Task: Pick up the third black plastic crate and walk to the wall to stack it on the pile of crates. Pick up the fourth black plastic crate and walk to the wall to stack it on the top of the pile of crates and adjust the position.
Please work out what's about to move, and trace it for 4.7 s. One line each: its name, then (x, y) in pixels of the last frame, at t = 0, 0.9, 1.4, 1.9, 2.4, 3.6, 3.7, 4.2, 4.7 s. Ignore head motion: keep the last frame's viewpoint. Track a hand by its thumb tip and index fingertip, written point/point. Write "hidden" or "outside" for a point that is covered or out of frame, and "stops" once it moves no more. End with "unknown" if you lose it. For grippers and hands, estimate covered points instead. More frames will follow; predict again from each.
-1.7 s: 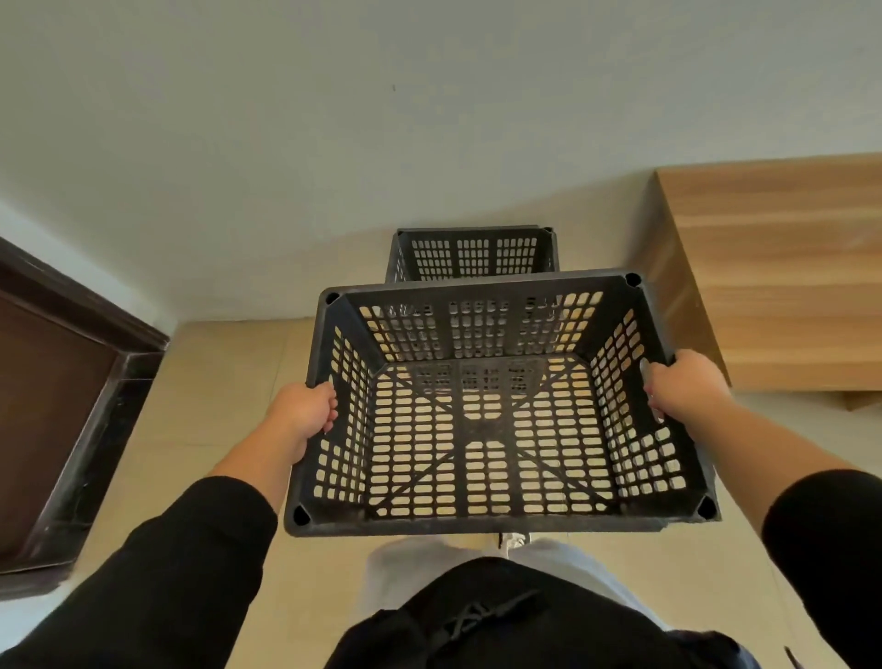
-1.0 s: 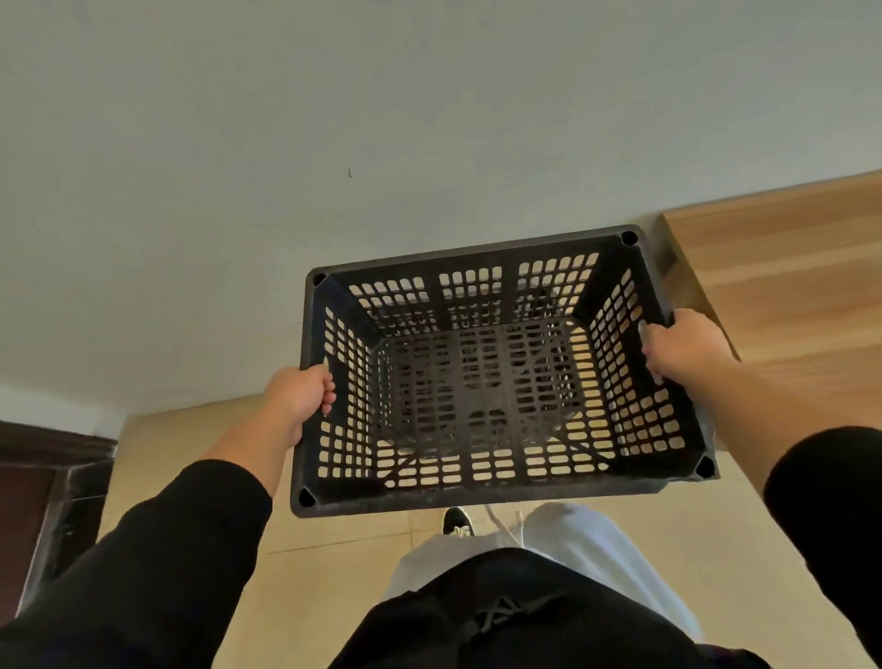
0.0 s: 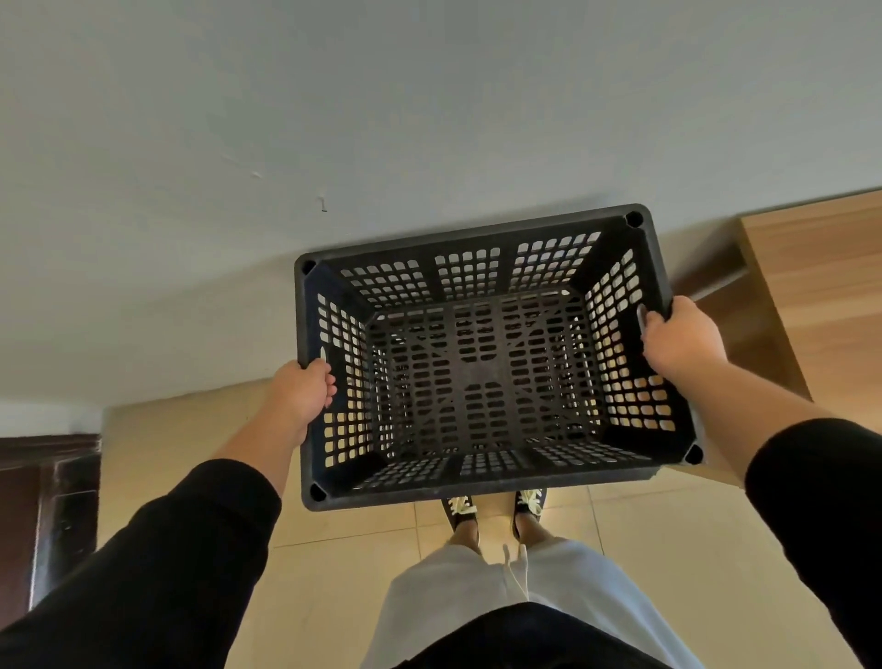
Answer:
black plastic crate: (485, 361) (484, 376) (487, 374) (488, 380) (493, 382) (479, 420) (479, 420) (479, 420) hidden
left hand: (322, 364)/(327, 372) (320, 379)/(327, 385) (322, 375)/(324, 386) (320, 376)/(322, 386) (324, 377)/(325, 385) (639, 524)/(651, 473) (694, 584)/(708, 529) outside outside
right hand: (652, 310)/(659, 314) (650, 327)/(658, 333) (650, 317)/(662, 321) (654, 330)/(666, 332) (656, 325)/(671, 318) outside outside outside outside

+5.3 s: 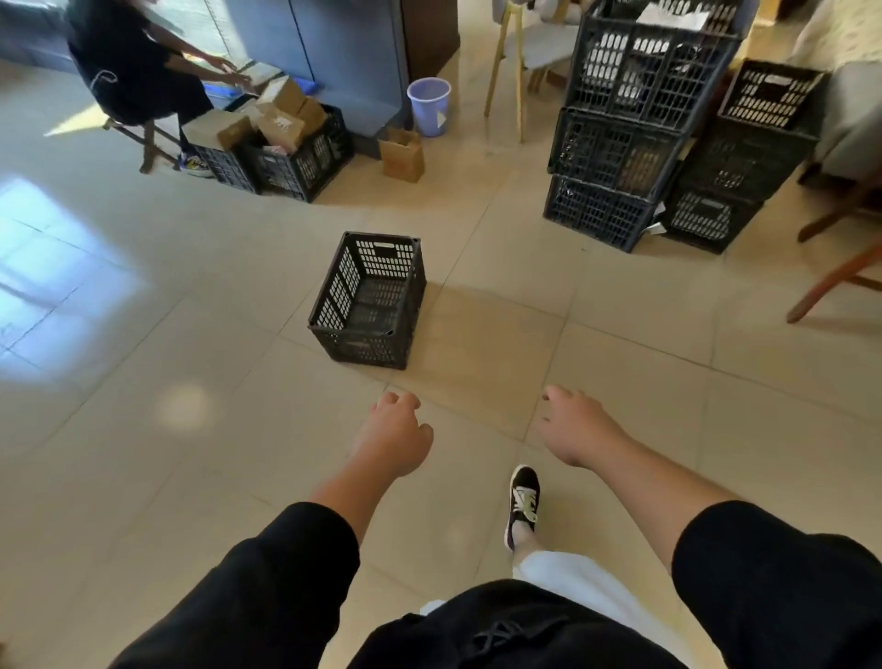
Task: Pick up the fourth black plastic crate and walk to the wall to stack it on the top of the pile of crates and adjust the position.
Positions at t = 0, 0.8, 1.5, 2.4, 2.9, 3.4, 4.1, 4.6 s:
black plastic crate: (369, 299) (369, 299) (369, 299) (369, 299) (369, 299) (373, 297) (362, 260) (351, 222)
left hand: (424, 421)/(413, 398) (420, 206)/(409, 207) (376, 156)/(365, 163) (342, 242)/(340, 254) (352, 300)/(348, 312) (340, 331)/(346, 333) (334, 300)/(338, 302) (345, 262)/(356, 259)
right hand: (545, 418)/(546, 395) (496, 182)/(499, 179) (441, 113)/(437, 116) (376, 177)/(376, 181) (382, 223)/(383, 223) (378, 243)/(380, 245) (353, 195)/(360, 197) (307, 151)/(315, 151)

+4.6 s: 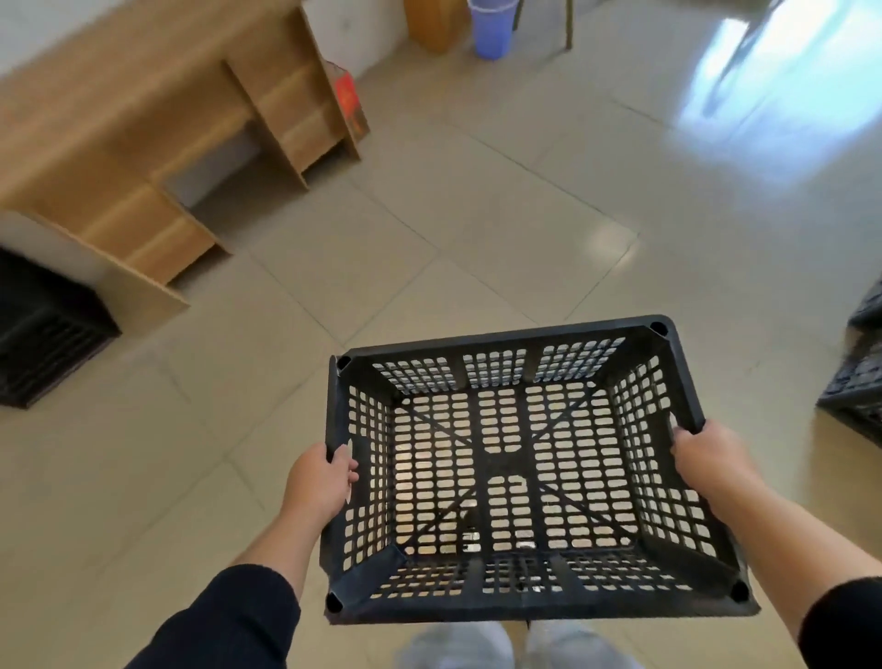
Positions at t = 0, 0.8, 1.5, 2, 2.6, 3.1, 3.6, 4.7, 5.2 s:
black plastic crate: (510, 472) (107, 644) outside outside outside outside outside outside outside
left hand: (339, 445)/(350, 463) outside outside outside outside outside outside outside outside
right hand: (672, 426)/(682, 442) (241, 433)/(256, 442) outside outside outside outside outside outside outside

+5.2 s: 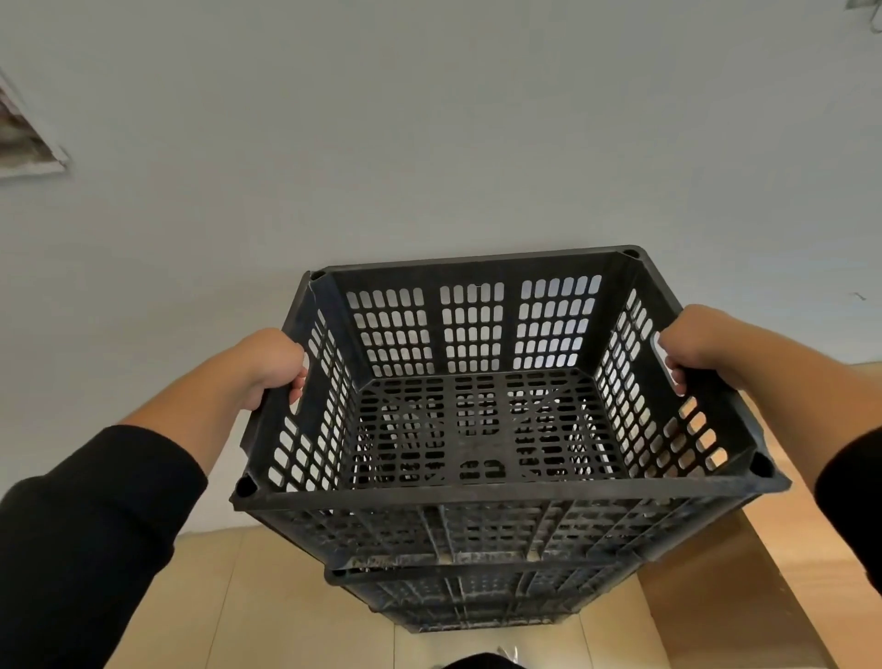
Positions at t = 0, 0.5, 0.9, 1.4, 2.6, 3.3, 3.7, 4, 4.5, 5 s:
left hand: (287, 362)/(301, 373) (283, 371)/(299, 382) (293, 350)/(299, 366) (289, 355)/(288, 371) (468, 442)/(461, 381) (360, 332)/(347, 295) (349, 327)/(318, 287) (351, 329)/(320, 289) (388, 306)/(365, 262) (450, 308)/(432, 258)
right hand: (677, 350)/(676, 357) (670, 346)/(670, 355) (670, 348)/(675, 351) (656, 350)/(688, 327) (500, 421)/(506, 389) (596, 315)/(613, 279) (608, 324)/(637, 270) (605, 328)/(634, 271) (549, 307)/(565, 253) (486, 300)/(496, 250)

